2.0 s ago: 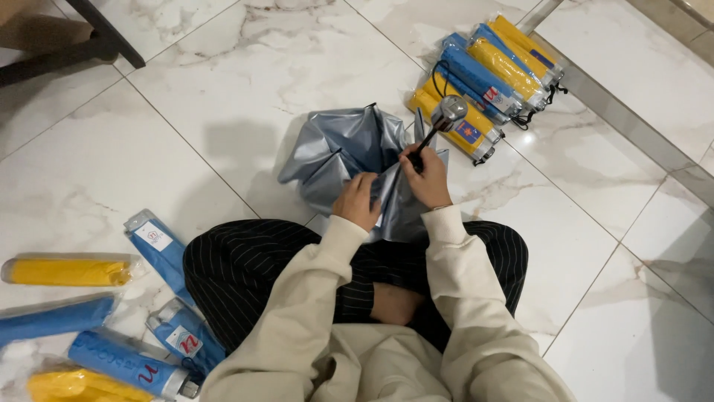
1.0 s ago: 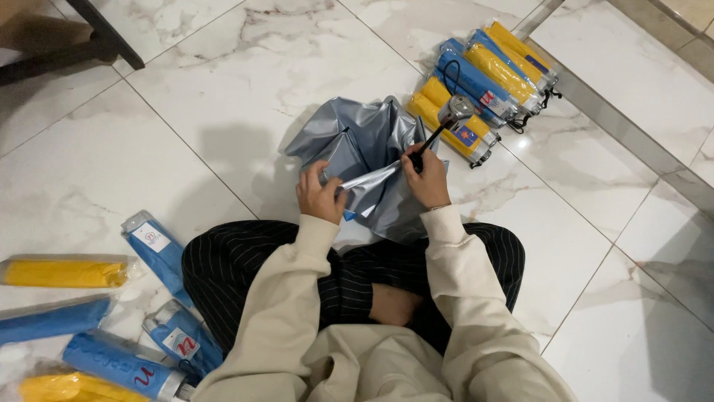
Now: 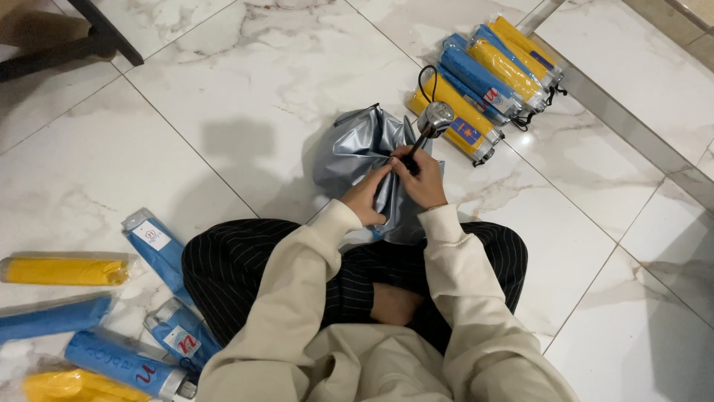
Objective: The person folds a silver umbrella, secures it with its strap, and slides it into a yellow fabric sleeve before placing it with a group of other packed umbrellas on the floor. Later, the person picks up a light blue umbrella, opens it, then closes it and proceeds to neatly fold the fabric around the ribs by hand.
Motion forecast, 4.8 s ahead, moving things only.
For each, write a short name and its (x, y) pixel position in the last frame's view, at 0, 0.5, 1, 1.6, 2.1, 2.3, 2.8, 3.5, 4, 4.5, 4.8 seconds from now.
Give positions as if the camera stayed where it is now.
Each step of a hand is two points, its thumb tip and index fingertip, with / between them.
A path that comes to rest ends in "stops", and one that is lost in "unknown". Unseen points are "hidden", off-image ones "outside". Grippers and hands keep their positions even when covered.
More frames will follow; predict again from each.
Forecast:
silver folding umbrella: (377, 165) (385, 161) (388, 162) (386, 165) (368, 171) (359, 183) (371, 175) (379, 180) (377, 173) (385, 173) (385, 177)
left hand: (385, 217)/(392, 163) (340, 186)/(330, 199) (338, 186)/(338, 184) (297, 191)/(288, 190) (391, 234)/(391, 217) (427, 240)/(426, 200) (349, 202)/(344, 201) (365, 206)/(353, 154) (416, 223)/(403, 199) (413, 203)/(411, 204) (380, 185)/(381, 170)
right hand: (393, 158)/(394, 152) (412, 141)/(416, 142) (416, 141)/(418, 143) (414, 145)/(417, 147) (375, 168)/(377, 162) (377, 176)/(375, 173) (392, 161)/(398, 156) (394, 162)/(397, 157) (388, 157)/(391, 153) (399, 166)/(403, 156) (401, 158)/(402, 147)

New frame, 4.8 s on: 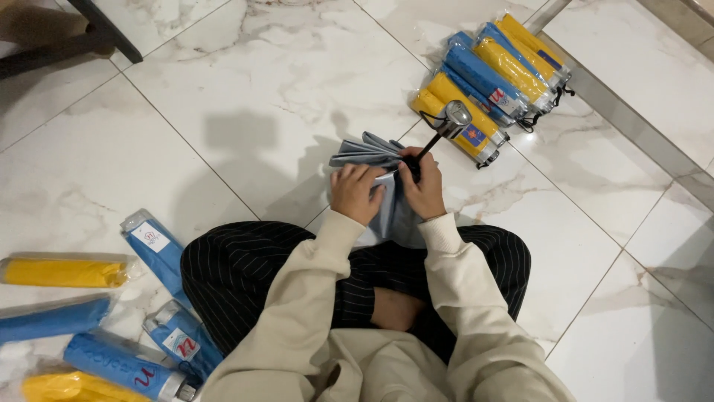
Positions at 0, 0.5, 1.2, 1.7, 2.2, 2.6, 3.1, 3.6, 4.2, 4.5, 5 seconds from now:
left hand: (382, 189)/(383, 174) (344, 185)/(336, 178) (383, 215)/(387, 207) (360, 229)/(359, 182) (351, 198)/(377, 171) (372, 177)/(351, 167) (337, 160)/(320, 158) (328, 175)/(345, 167) (330, 173)/(339, 158) (335, 181)/(338, 163) (328, 188)/(351, 165)
right hand: (403, 163)/(405, 151) (408, 154)/(407, 151) (427, 157)/(425, 156) (447, 163)/(446, 163) (457, 168)/(454, 168) (458, 168)/(451, 167) (479, 190)/(478, 182) (422, 198)/(420, 165) (443, 207)/(431, 165) (444, 192)/(445, 179) (445, 194)/(446, 187)

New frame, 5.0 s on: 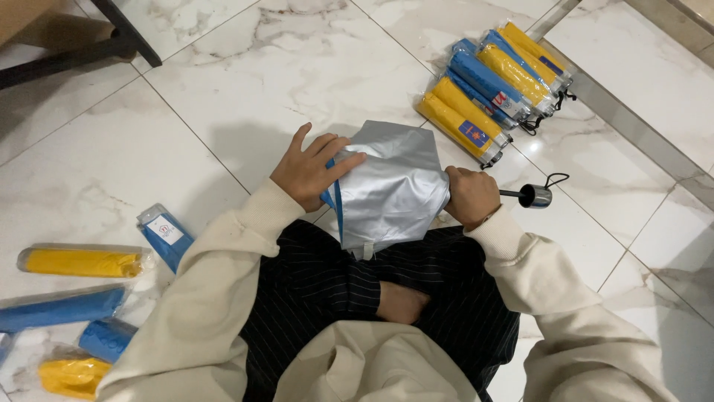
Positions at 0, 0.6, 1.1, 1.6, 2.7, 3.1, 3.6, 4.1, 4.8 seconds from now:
silver folding umbrella: (388, 183) (388, 193) (392, 201) (393, 202) (397, 201) (396, 213) (399, 216) (404, 212) (400, 186)
left hand: (338, 180)/(361, 157) (350, 227)/(376, 166) (341, 207)/(374, 161) (359, 236)/(402, 168) (361, 198)/(377, 183) (378, 244)/(387, 201) (362, 215)/(371, 201) (360, 208)/(378, 186) (350, 213)/(370, 158)
right hand: (450, 190)/(451, 183) (447, 197)/(445, 191) (443, 216)/(448, 213) (440, 214)/(452, 207) (409, 219)/(413, 164) (404, 232)/(411, 199) (411, 242)/(413, 212) (415, 232)/(416, 214) (438, 200)/(434, 188)

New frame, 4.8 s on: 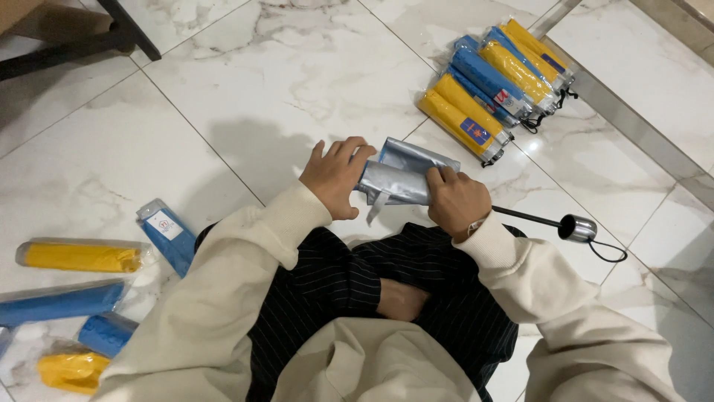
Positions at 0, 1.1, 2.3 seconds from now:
silver folding umbrella: (402, 182) (402, 192) (389, 210)
left hand: (351, 209)/(371, 153) (364, 185)/(375, 168) (375, 247)/(386, 153)
right hand: (440, 196)/(435, 184) (422, 207)/(422, 189) (420, 200)/(408, 188)

